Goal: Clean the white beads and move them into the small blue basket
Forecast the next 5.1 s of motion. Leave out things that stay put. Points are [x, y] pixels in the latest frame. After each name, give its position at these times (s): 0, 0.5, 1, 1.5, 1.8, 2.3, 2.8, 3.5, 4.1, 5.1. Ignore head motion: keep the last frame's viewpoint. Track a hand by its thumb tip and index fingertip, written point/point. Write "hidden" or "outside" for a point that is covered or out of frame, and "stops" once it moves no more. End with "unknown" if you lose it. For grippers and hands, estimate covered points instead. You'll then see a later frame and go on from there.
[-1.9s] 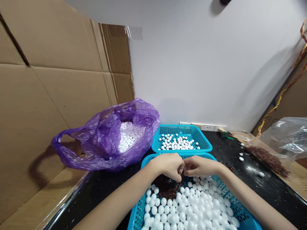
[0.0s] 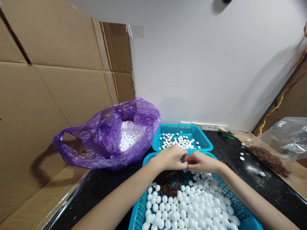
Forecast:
left hand: [185, 165]/[185, 164] [188, 157]/[190, 158] [188, 139]/[190, 140] [191, 143]/[190, 142] [189, 140]/[188, 141] [187, 138]/[187, 139] [189, 139]/[189, 141] [189, 140]/[189, 141] [191, 143]/[187, 139] [190, 146]/[187, 154]
right hand: [187, 168]/[190, 173] [186, 161]/[190, 166] [193, 139]/[192, 143] [195, 136]/[196, 140] [193, 140]/[195, 139] [193, 138]/[190, 138] [192, 141]/[189, 139] [192, 141]/[190, 140] [192, 143]/[191, 142] [190, 140]/[189, 140]

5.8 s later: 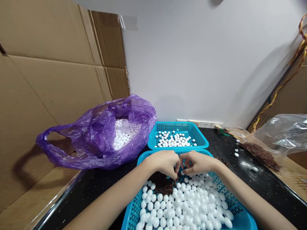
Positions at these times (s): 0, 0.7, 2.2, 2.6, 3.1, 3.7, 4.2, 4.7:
white foam bead: hidden hidden [183, 161] [186, 150] [189, 137] [190, 138] [189, 137] [188, 141]
left hand: [175, 177]/[177, 176] [174, 179]/[176, 176] [176, 181]/[179, 181] [184, 177]/[188, 177] [188, 146]/[189, 142] [187, 143]/[187, 141] [180, 136]/[181, 132] [181, 139]/[181, 141]
right hand: [186, 173]/[182, 171] [185, 185]/[189, 181] [186, 163]/[184, 160] [186, 150]/[186, 149] [190, 139]/[192, 136] [191, 139]/[190, 138] [189, 140]/[189, 136] [188, 143]/[189, 140]

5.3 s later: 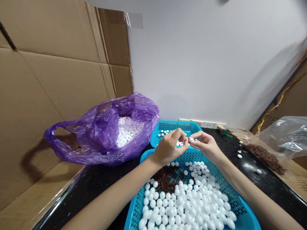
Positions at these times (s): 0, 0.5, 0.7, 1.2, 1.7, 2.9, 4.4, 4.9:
left hand: [185, 140]/[184, 142] [185, 140]/[183, 143] [185, 140]/[183, 144] [186, 141]/[185, 143] [191, 141]/[189, 135] [190, 141]/[190, 138] [176, 180]/[177, 181] [175, 179]/[177, 180]
right hand: [192, 142]/[192, 139] [191, 144]/[192, 140] [191, 143]/[191, 139] [191, 143]/[191, 139] [194, 139]/[191, 135] [192, 141]/[190, 138] [192, 187]/[188, 183] [193, 193]/[186, 184]

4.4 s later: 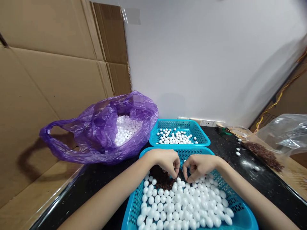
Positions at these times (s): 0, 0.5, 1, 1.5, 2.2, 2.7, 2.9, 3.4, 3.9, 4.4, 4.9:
white foam bead: hidden hidden hidden [186, 177] hidden hidden hidden hidden hidden hidden [187, 138]
left hand: [174, 178]/[176, 179] [174, 177]/[176, 178] [174, 176]/[176, 176] [175, 176]/[173, 175] [177, 176]/[174, 175] [178, 174]/[173, 174] [182, 173]/[177, 174] [185, 171]/[183, 173] [182, 164]/[182, 167] [186, 139]/[185, 142] [182, 140]/[181, 142]
right hand: [191, 184]/[187, 181] [191, 190]/[184, 182] [192, 190]/[186, 184] [190, 181]/[185, 176] [187, 172]/[185, 174] [188, 173]/[185, 174] [187, 165]/[186, 166] [189, 157]/[188, 157] [188, 155]/[188, 155] [190, 132]/[192, 134] [187, 137]/[189, 139]

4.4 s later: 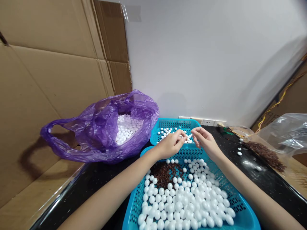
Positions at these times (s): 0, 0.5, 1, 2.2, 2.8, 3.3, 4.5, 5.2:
left hand: [187, 139]/[186, 141] [182, 139]/[182, 141] [180, 141]/[180, 142] [179, 142]/[181, 146] [179, 168]/[179, 172] [174, 176]/[173, 178] [186, 132]/[185, 134] [186, 132]/[185, 136]
right hand: [191, 131]/[193, 133] [188, 136]/[190, 138] [188, 138]/[189, 140] [188, 137]/[189, 140] [188, 138]/[190, 140] [188, 138]/[190, 140] [192, 136]/[190, 132] [191, 137]/[191, 134]

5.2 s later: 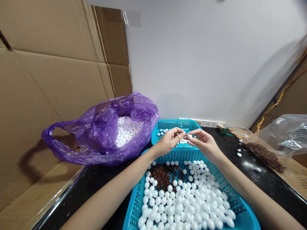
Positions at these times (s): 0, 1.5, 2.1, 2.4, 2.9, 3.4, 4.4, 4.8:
left hand: [186, 134]/[184, 137] [187, 135]/[185, 137] [186, 135]/[185, 138] [187, 135]/[185, 138] [187, 136]/[185, 139] [189, 137]/[186, 135] [190, 141]/[193, 137] [189, 141]/[193, 139]

